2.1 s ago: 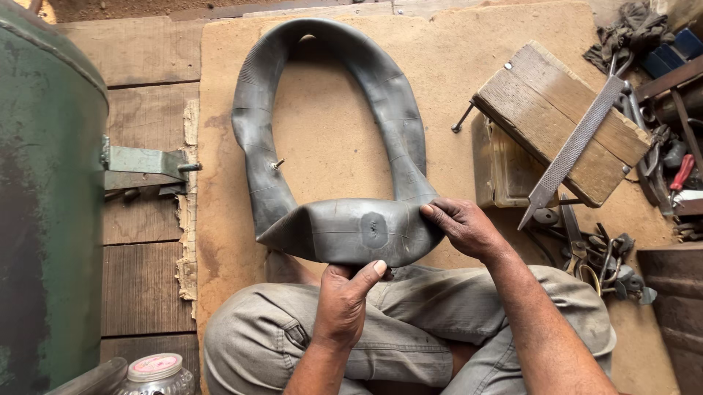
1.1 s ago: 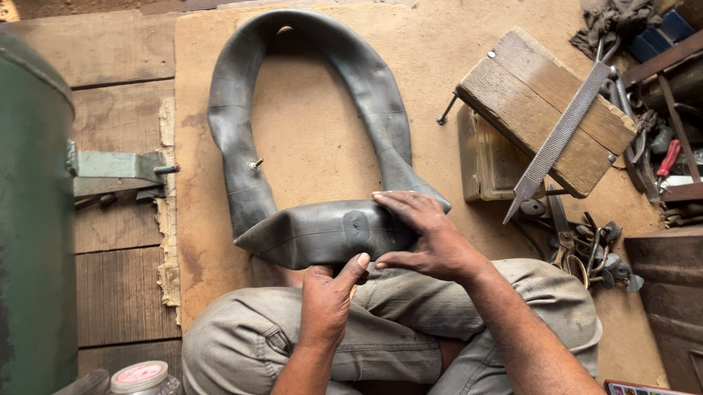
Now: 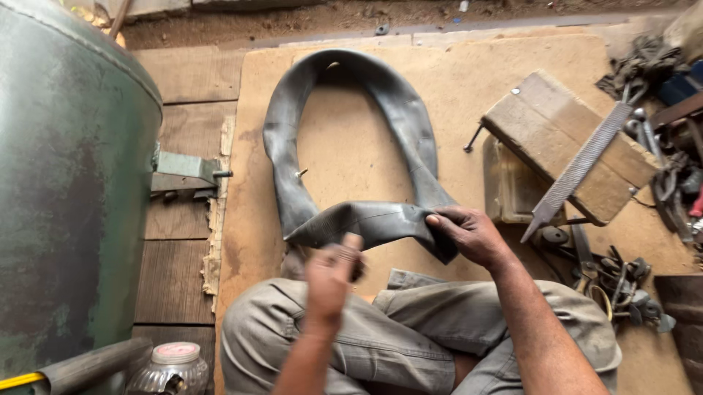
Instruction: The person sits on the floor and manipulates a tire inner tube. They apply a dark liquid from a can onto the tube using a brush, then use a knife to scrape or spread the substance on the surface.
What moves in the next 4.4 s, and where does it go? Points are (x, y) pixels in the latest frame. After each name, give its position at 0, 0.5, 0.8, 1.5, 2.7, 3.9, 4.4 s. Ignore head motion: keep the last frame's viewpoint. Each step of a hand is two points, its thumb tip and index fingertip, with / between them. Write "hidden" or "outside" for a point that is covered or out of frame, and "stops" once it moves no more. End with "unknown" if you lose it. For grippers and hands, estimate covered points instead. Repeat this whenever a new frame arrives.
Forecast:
grey rubber inner tube: (379, 223) (384, 203) (385, 205) (380, 174) (393, 214) (390, 224) (387, 265)
left hand: (354, 237)/(362, 256) (273, 163)/(277, 177) (297, 168)/(300, 187) (270, 137)/(267, 147) (340, 167)/(343, 166) (281, 161)/(245, 167) (372, 173)/(356, 167)
right hand: (431, 219)/(428, 215) (449, 196)/(442, 203) (449, 193)/(443, 198) (468, 192)/(464, 195) (446, 191)/(441, 219) (458, 204)/(473, 200) (455, 207)/(459, 200)

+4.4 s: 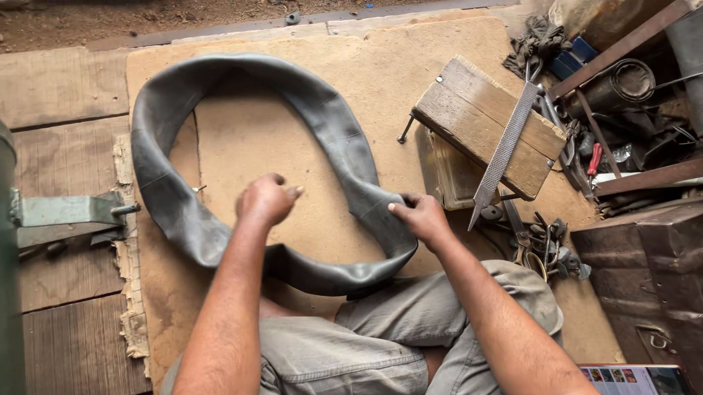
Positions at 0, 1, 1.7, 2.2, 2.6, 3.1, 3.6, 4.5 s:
grey rubber inner tube: (335, 276) (337, 198) (371, 137) (386, 109) stops
rusty tin can: (610, 90) (610, 90) (610, 90) (610, 90) (610, 90) (696, 29) (692, 88) (333, 197)
round can lid: (633, 79) (633, 79) (633, 79) (633, 79) (631, 78) (628, 76) (624, 73) (338, 165)
left hand: (301, 186)/(283, 182) (303, 152)/(305, 158) (317, 159)/(308, 155) (430, 226)/(417, 215) (563, 275)/(550, 246) (556, 262)/(534, 236) (549, 256)/(522, 249) (279, 231)/(277, 236)
right hand: (391, 206)/(392, 198) (356, 235)/(375, 198) (394, 186)/(406, 167) (606, 120)/(608, 112) (572, 79)/(616, 52) (590, 77)/(646, 44) (583, 100)/(673, 40) (330, 187)/(349, 132)

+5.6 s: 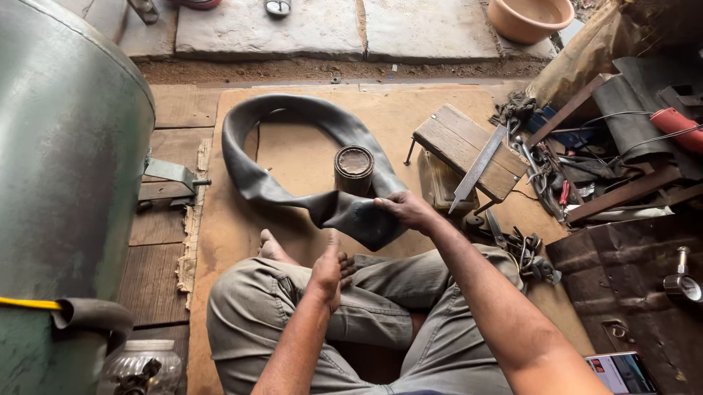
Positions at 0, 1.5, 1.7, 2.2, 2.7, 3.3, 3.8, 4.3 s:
grey rubber inner tube: (351, 214) (354, 233) (345, 240) (341, 231) (338, 226) (348, 227) (341, 235) (331, 243)
left hand: (332, 233)/(349, 254) (311, 227)/(323, 227) (308, 232)/(318, 237) (307, 224)/(319, 226) (315, 221)/(329, 219) (331, 218)/(343, 219) (317, 226)/(324, 227) (315, 233)/(322, 238)
right hand: (376, 204)/(380, 212) (363, 195)/(354, 223) (355, 232)/(353, 238) (356, 225)/(367, 225) (358, 219)/(367, 221) (377, 253)/(377, 253) (440, 232)/(437, 229) (555, 171)/(565, 156)

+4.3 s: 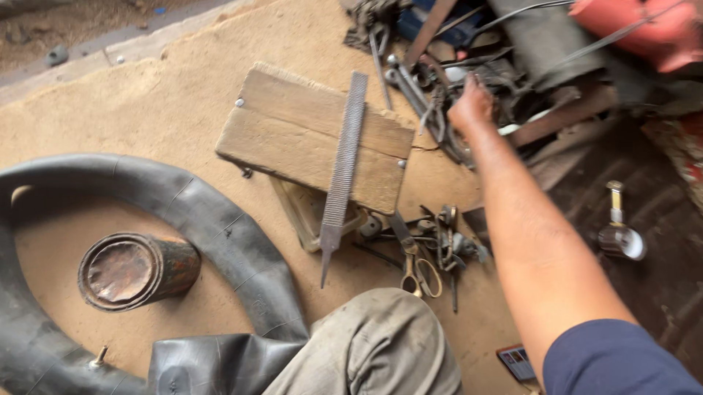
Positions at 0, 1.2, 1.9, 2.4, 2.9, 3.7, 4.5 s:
grey rubber inner tube: (198, 368) (202, 374) (187, 385) (185, 384) (186, 385) (181, 380) (181, 382)
grey-handled paintbrush: (475, 79) (312, 131) stops
brass-handled scissors: (412, 256) (412, 256) (433, 207) (217, 338) (232, 298) (214, 290) (281, 257)
left hand: (157, 388)/(182, 365) outside/(191, 377) outside/(183, 390) outside/(181, 390) outside/(184, 390) outside/(185, 392) outside/(171, 386)
right hand: (463, 103)/(471, 76) (385, 175)/(384, 163) (422, 207)/(441, 194) (197, 328)/(196, 304) (214, 287)/(230, 290) (195, 273)/(214, 288) (258, 247)/(277, 240)

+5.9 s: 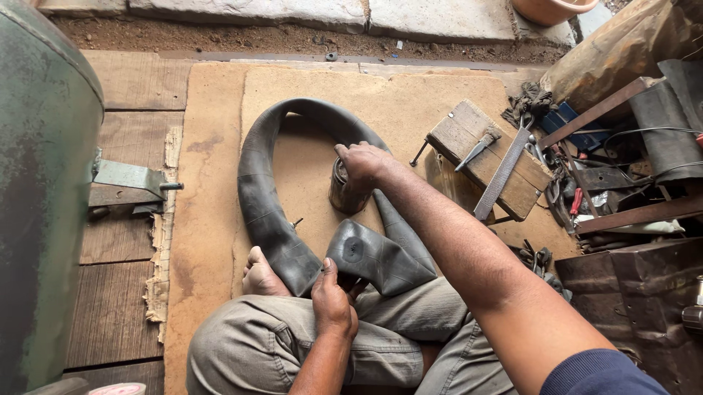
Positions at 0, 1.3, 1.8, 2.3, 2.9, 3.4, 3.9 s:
grey rubber inner tube: (355, 250) (358, 250) (356, 258) (358, 251) (362, 257) (364, 255) (368, 258)
round can lid: (349, 170) (406, 180) stops
grey-handled paintbrush: (479, 148) (479, 148) (479, 148) (479, 148) (479, 148) (490, 146) (499, 175)
brass-handled scissors: hidden (419, 226) (444, 239) stops
right hand: (349, 195)/(342, 151) (411, 195)/(409, 201) (391, 279)/(404, 260) (390, 282)/(388, 275) (420, 227)/(421, 226) (485, 161)/(476, 158) (543, 178)/(539, 169)

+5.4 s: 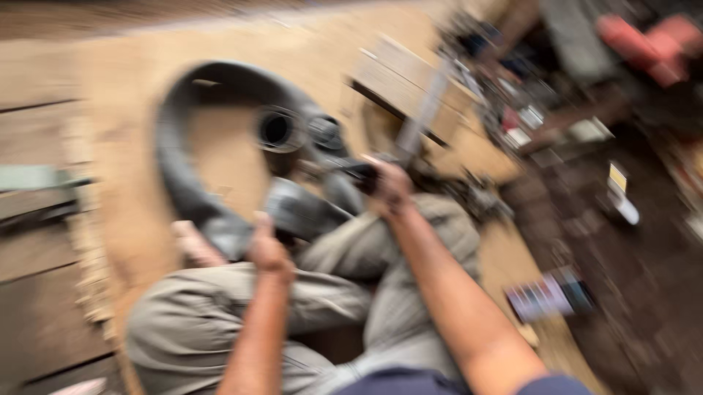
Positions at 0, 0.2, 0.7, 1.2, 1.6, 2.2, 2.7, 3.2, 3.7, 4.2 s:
grey rubber inner tube: (294, 208) (290, 205) (282, 205) (278, 205) (278, 205) (277, 205) (276, 206) (280, 203) (280, 202) (295, 213)
grey-handled paintbrush: (346, 170) (328, 165) (348, 161) (516, 324) (531, 347) (519, 344) (529, 341) (514, 329) (394, 255) (308, 122)
left hand: (261, 213)/(275, 210) (253, 207)/(273, 194) (246, 207)/(263, 202) (241, 207)/(256, 205) (241, 208)/(256, 206) (240, 208)/(254, 211) (238, 208)/(252, 216) (243, 207)/(258, 209) (243, 210)/(264, 208) (256, 218)/(280, 213)
right hand: (372, 156)/(363, 161) (360, 156)/(353, 162) (397, 139)/(379, 145) (505, 309)/(519, 292) (512, 334)/(543, 299) (498, 328)/(503, 300) (503, 322)/(528, 292) (500, 312)/(508, 295) (372, 227)/(379, 196) (292, 114)/(295, 116)

